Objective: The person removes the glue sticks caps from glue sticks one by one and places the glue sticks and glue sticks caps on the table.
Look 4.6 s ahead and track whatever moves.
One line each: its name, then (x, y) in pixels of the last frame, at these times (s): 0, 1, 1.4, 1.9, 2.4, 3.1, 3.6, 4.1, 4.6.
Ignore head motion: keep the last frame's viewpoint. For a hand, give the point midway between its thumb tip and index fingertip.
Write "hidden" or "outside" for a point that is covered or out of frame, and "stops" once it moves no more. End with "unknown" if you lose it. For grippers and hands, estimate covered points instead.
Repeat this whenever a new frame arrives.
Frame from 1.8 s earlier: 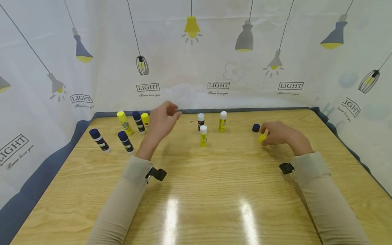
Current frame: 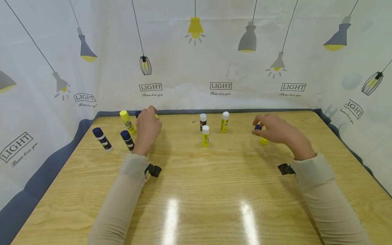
yellow glue stick: hidden (165, 129) (173, 131) (184, 129) (201, 135) (219, 143) stops
yellow glue stick cap: hidden (162, 119) (172, 118) (187, 116) (208, 123) (229, 135) stops
left hand: (158, 116) (168, 125) (178, 126) (192, 125) (208, 136) (220, 149) (224, 148) stops
right hand: (250, 130) (245, 132) (238, 134) (229, 135) (222, 130) (222, 132) (224, 137) (227, 137) (228, 136)

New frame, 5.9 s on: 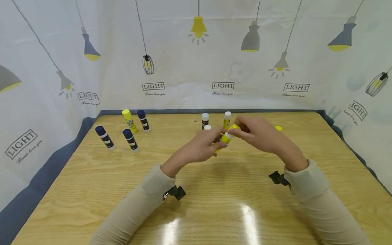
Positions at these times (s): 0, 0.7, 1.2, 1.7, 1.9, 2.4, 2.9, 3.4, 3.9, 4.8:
yellow glue stick: (223, 142) (225, 148) (226, 144) (231, 141) (235, 139) (233, 133) stops
yellow glue stick cap: (235, 129) (236, 133) (241, 128) (245, 126) (246, 125) (246, 125) (243, 127) (242, 128) (244, 127) (249, 124)
left hand: (227, 139) (228, 145) (228, 139) (233, 140) (236, 138) (231, 130) (231, 127) (234, 122) (202, 121) (155, 124)
right hand: (232, 133) (231, 135) (237, 130) (240, 128) (241, 127) (242, 127) (239, 129) (238, 130) (240, 129) (244, 126)

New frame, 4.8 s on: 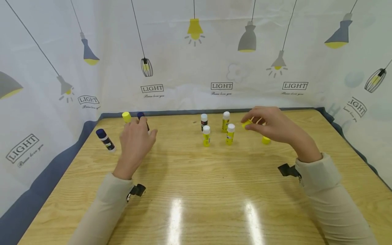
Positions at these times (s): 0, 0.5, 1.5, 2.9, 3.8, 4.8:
yellow glue stick cap: (247, 124) (246, 124) (251, 123) (256, 122) (273, 127) (281, 139)
left hand: (154, 125) (154, 128) (140, 124) (135, 130) (137, 138) (137, 133)
right hand: (242, 126) (242, 126) (246, 125) (251, 123) (266, 128) (278, 137)

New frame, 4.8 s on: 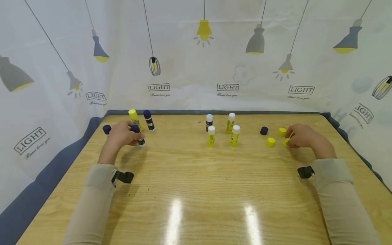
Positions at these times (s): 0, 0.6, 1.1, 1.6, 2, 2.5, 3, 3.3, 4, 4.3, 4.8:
dark blue glue stick: (140, 140) (141, 139) (140, 137) (142, 136) (154, 138) (173, 142) (195, 146) (204, 148) (228, 149) stops
dark blue glue stick cap: (135, 129) (136, 128) (136, 128) (138, 125) (153, 126) (175, 129) (199, 135) (210, 136) (237, 144) (238, 148) (236, 145)
left hand: (143, 131) (145, 132) (146, 134) (149, 131) (162, 133) (181, 137) (201, 143) (211, 145) (232, 150) (233, 152) (230, 150)
right hand: (283, 140) (285, 136) (276, 126) (271, 124) (265, 125) (255, 129) (245, 131) (239, 133) (230, 135) (231, 143) (231, 145)

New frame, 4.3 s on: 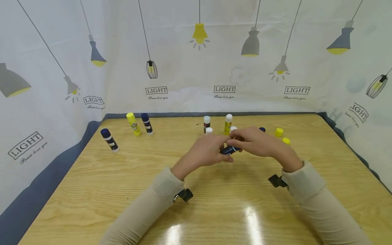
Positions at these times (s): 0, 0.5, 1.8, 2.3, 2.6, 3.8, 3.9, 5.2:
dark blue glue stick: (226, 151) (225, 149) (222, 147) (222, 146) (223, 145) (223, 143) stops
dark blue glue stick cap: (235, 148) (233, 146) (231, 141) (232, 138) (232, 138) (232, 137) (232, 137) (234, 133)
left hand: (231, 152) (228, 151) (226, 151) (226, 151) (226, 149) (227, 145) stops
right hand: (228, 144) (229, 145) (228, 144) (227, 142) (228, 143) (228, 141) (228, 141) (227, 135)

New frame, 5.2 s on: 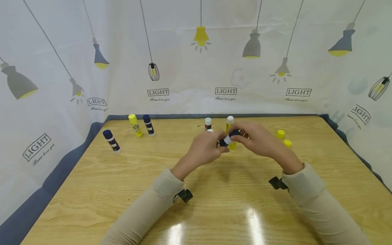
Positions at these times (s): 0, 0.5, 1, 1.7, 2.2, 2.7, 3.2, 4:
dark blue glue stick: (224, 142) (218, 132) (213, 131) (206, 125) (211, 142) (211, 150) stops
dark blue glue stick cap: (235, 135) (245, 126) (249, 123) (249, 125) (248, 126) stops
left hand: (227, 144) (222, 131) (217, 127) (210, 122) (215, 141) (214, 148) stops
right hand: (228, 136) (238, 128) (242, 125) (241, 127) (241, 128) (240, 129) stops

